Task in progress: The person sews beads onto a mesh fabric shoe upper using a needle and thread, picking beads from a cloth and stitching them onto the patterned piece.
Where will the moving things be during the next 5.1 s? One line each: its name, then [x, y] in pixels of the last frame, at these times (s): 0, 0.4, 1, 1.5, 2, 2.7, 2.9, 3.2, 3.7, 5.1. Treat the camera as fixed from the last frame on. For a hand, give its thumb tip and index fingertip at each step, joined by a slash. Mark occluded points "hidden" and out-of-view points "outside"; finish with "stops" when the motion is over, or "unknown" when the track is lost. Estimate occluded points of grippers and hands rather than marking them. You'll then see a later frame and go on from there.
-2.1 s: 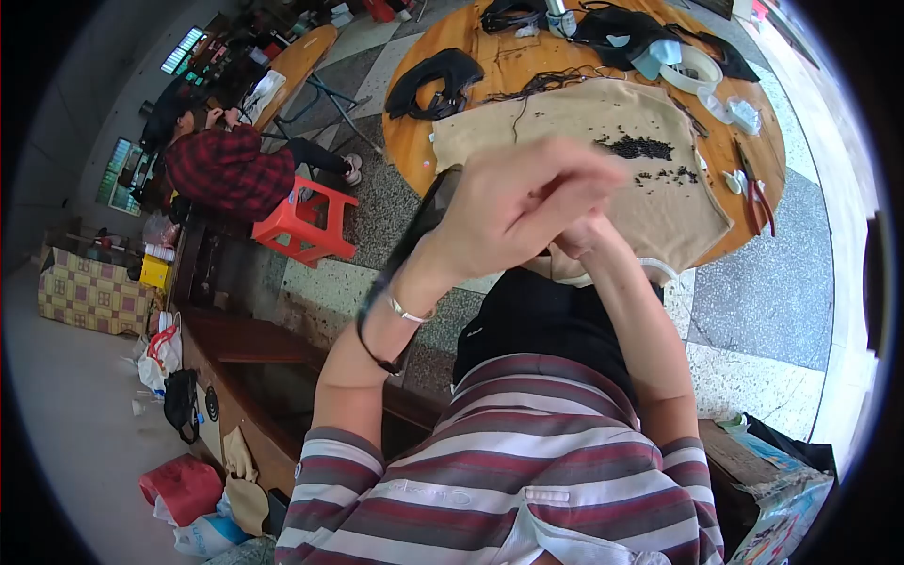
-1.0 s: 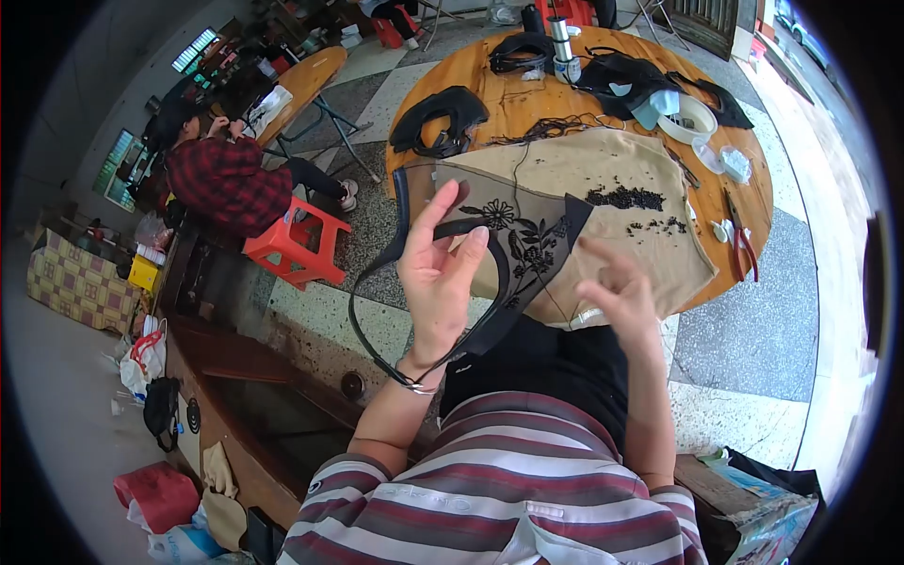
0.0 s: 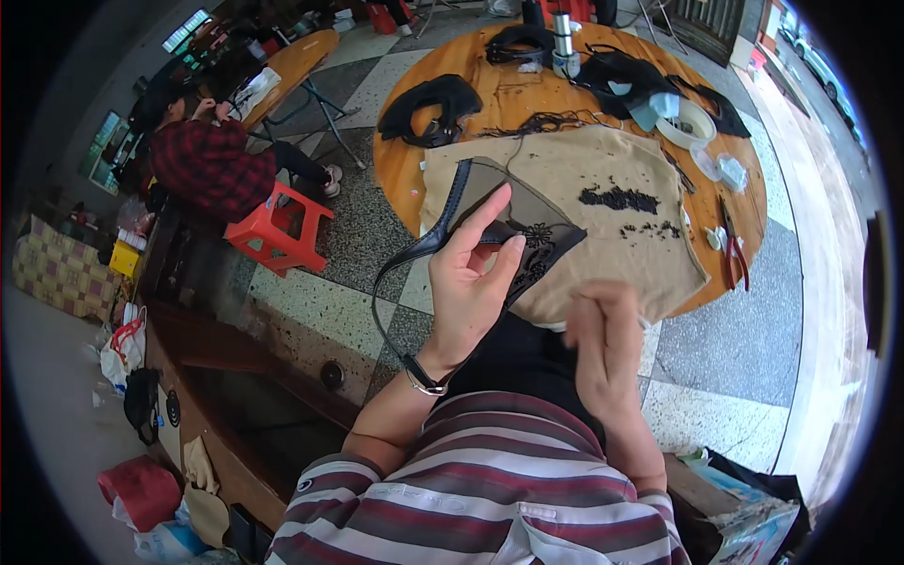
black mesh shoe upper: [520, 226] [539, 224] [543, 229] [573, 248] [581, 274] [593, 278] [595, 280] [593, 279] [593, 281] [545, 227]
sewing needle with black thread: hidden [546, 251] [548, 254] hidden hidden hidden hidden hidden hidden [607, 266]
left hand: [521, 246]/[501, 192] [544, 271]/[528, 201] [543, 273]/[533, 206] [553, 291]/[601, 253] [569, 303]/[569, 210] [572, 296]/[578, 223] [573, 297]/[580, 227] [575, 296]/[580, 226] [574, 298]/[579, 233] [550, 260]/[557, 200]
right hand: [563, 315]/[573, 286] [561, 272]/[564, 252] [564, 280]/[566, 257] [573, 276]/[578, 260] [581, 271]/[565, 262] [618, 259]/[611, 264] [588, 287]/[580, 281] [593, 292]/[583, 281] [589, 296]/[579, 286] [613, 265]/[622, 255]

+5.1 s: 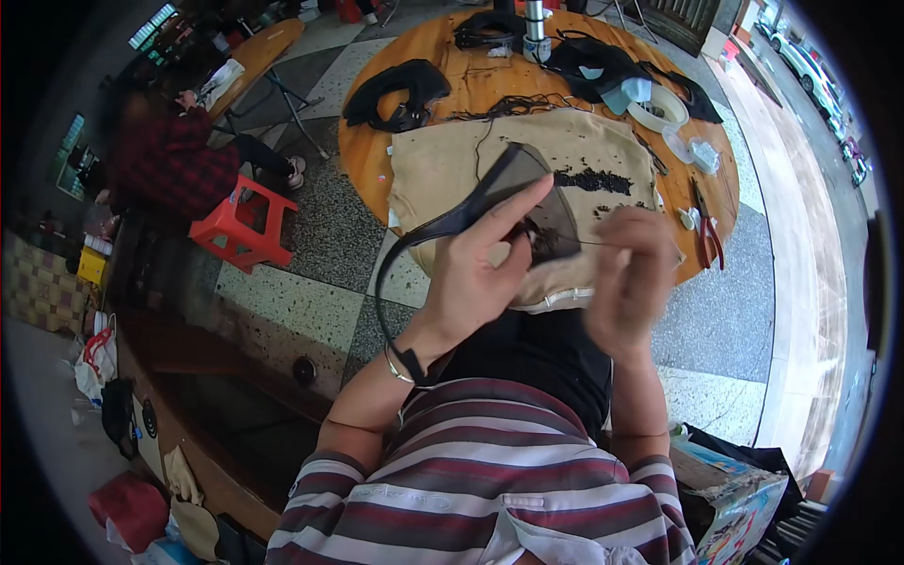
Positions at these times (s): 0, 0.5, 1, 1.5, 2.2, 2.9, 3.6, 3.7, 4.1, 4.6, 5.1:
black mesh shoe upper: [525, 205] [456, 166] [361, 194] [352, 210] [301, 203] [555, 185] [580, 203] [562, 185] [484, 167] [379, 152] [504, 174]
sewing needle with black thread: [593, 243] [641, 277] hidden hidden hidden hidden hidden hidden hidden hidden hidden
left hand: [531, 239]/[538, 177] [461, 198]/[470, 166] [351, 189]/[338, 160] [325, 204]/[319, 179] [319, 208]/[309, 188] [527, 254]/[504, 162] [522, 282]/[557, 229] [504, 259]/[530, 209] [444, 246]/[436, 189] [394, 214]/[380, 171] [496, 251]/[490, 197]
right hand: [600, 242]/[609, 231] [680, 249]/[658, 236] unknown

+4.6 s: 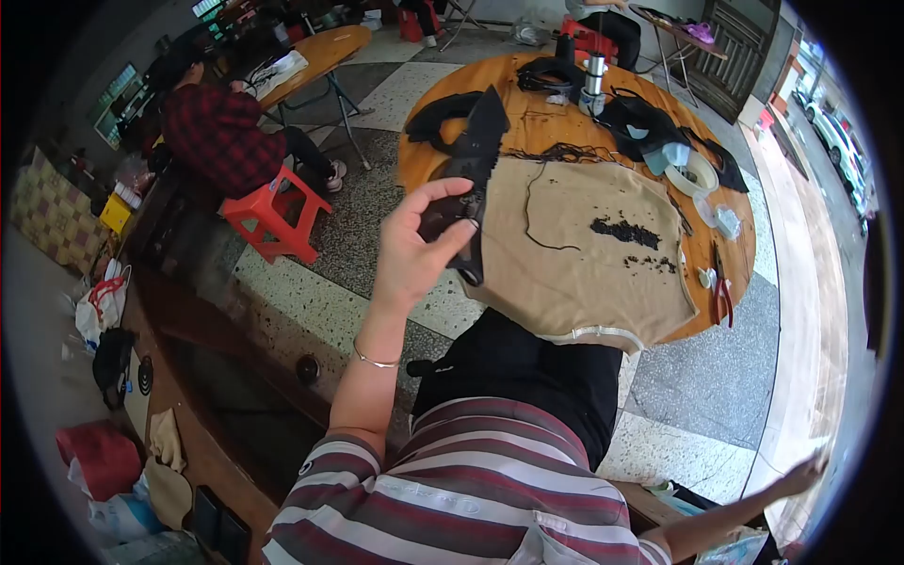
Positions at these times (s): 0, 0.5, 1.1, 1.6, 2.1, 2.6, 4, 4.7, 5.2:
black mesh shoe upper: [469, 169] [571, 211] [579, 217] [574, 215] [582, 213] [590, 213] [579, 219] [579, 225] [571, 222]
sewing needle with black thread: hidden hidden [550, 299] [571, 287] [573, 282] [576, 277] [588, 278] [595, 280] [596, 281]
left hand: [472, 226]/[466, 186] [555, 273]/[557, 228] [568, 279]/[562, 237] [562, 278]/[556, 234] [569, 274]/[561, 228] [568, 285]/[571, 240] [580, 289]/[572, 245] [593, 292]/[576, 247] [589, 302]/[576, 256]
right hand: [819, 452]/[825, 455] [561, 310]/[569, 295] [563, 322]/[561, 307] [584, 304]/[577, 297] [602, 294]/[603, 277] [585, 293]/[587, 278] [591, 293]/[599, 279] stops

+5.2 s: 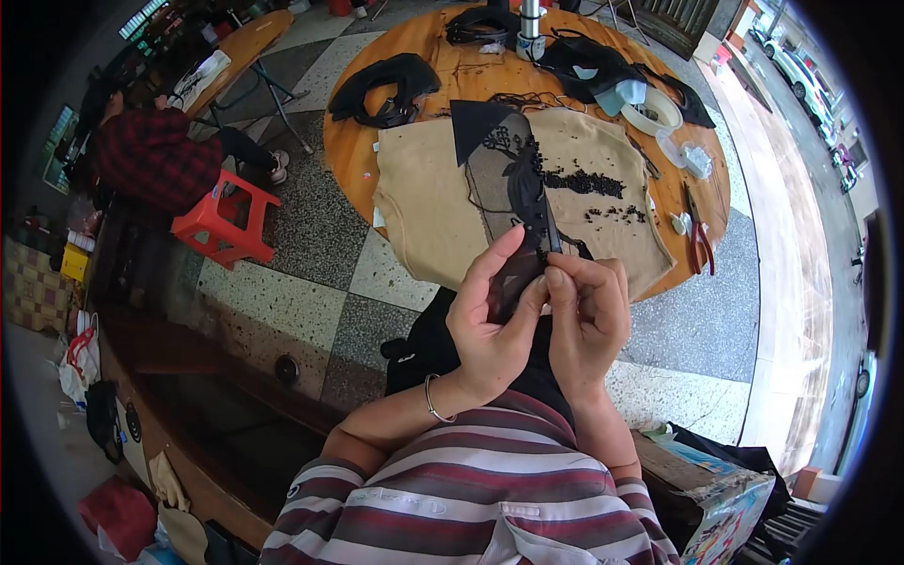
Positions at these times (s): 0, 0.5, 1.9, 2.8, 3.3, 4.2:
black mesh shoe upper: [506, 191] [509, 187] [517, 193] stops
left hand: [541, 286]/[518, 233] [522, 266]/[514, 240] [530, 268]/[520, 242] stops

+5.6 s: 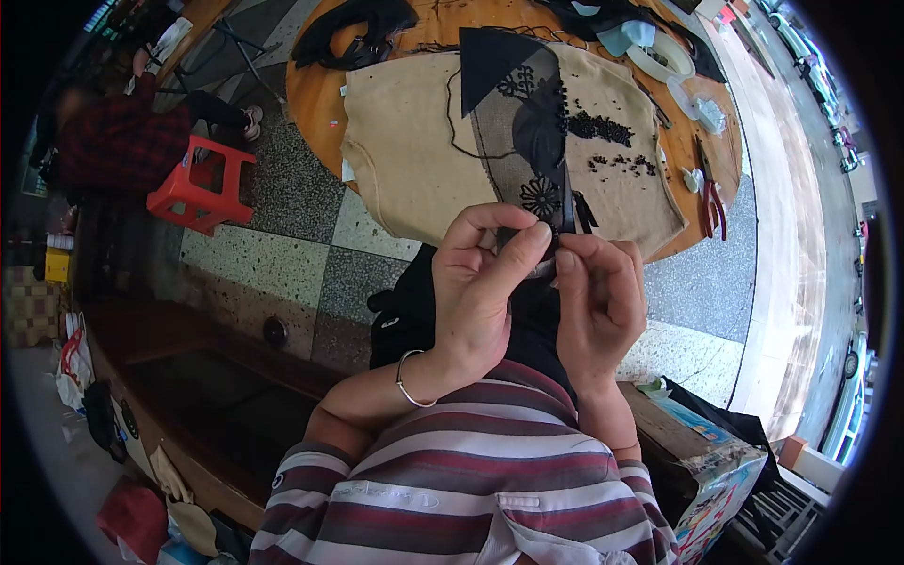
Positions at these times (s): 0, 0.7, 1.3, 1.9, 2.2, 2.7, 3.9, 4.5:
black mesh shoe upper: [520, 141] [533, 145] [534, 144] [543, 150] [550, 150] [540, 149] [529, 139] [541, 143]
sewing needle with black thread: [557, 237] [561, 247] [567, 247] [568, 243] [573, 239] [574, 236] [552, 251] [556, 257]
left hand: [538, 239]/[526, 214] [544, 249]/[529, 227] [553, 252]/[535, 224] [556, 256]/[542, 220] [555, 257]/[542, 217] [557, 249]/[545, 211] [537, 247]/[518, 224] [533, 247]/[515, 229]
right hand: [557, 256]/[569, 242] [568, 267]/[571, 249] [569, 263]/[572, 253] [569, 260]/[579, 249] [574, 258]/[587, 239] [575, 260]/[586, 238] [561, 274]/[573, 251] [568, 279]/[579, 261]

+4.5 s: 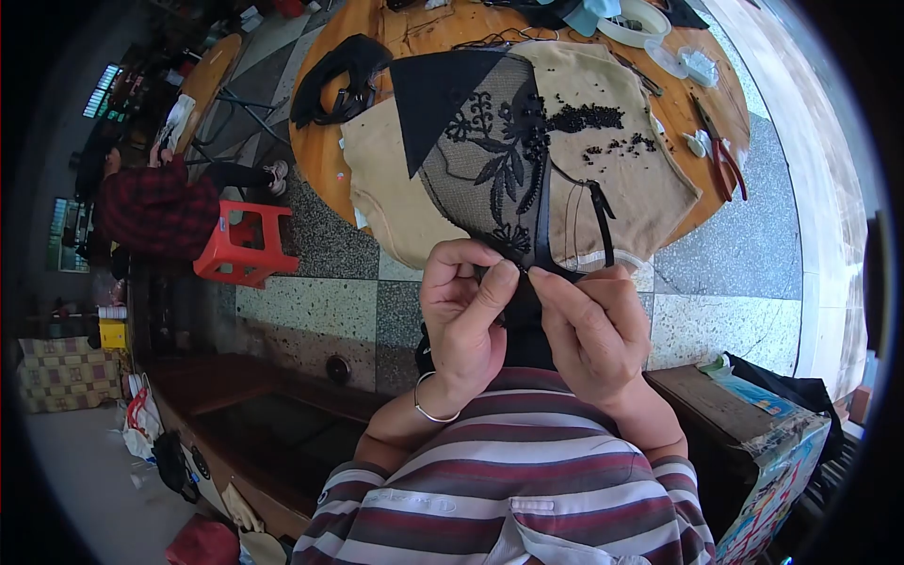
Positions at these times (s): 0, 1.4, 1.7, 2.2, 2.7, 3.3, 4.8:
black mesh shoe upper: [487, 167] [498, 159] [499, 161] [525, 156] [530, 163] [505, 162] [496, 151]
sewing needle with black thread: [527, 273] [548, 262] [547, 260] [550, 265] [553, 264] [549, 257] hidden
left hand: [502, 268]/[481, 255] [530, 269]/[507, 247] [531, 268]/[508, 246] [534, 271]/[512, 239] [539, 282]/[516, 248] [532, 278]/[516, 243] [432, 251]/[403, 176]
right hand: [550, 290]/[544, 275] [556, 272]/[561, 260] [555, 270]/[560, 259] [558, 274]/[564, 262] [564, 274]/[568, 261] [564, 278]/[562, 257] [700, 225]/[591, 291]

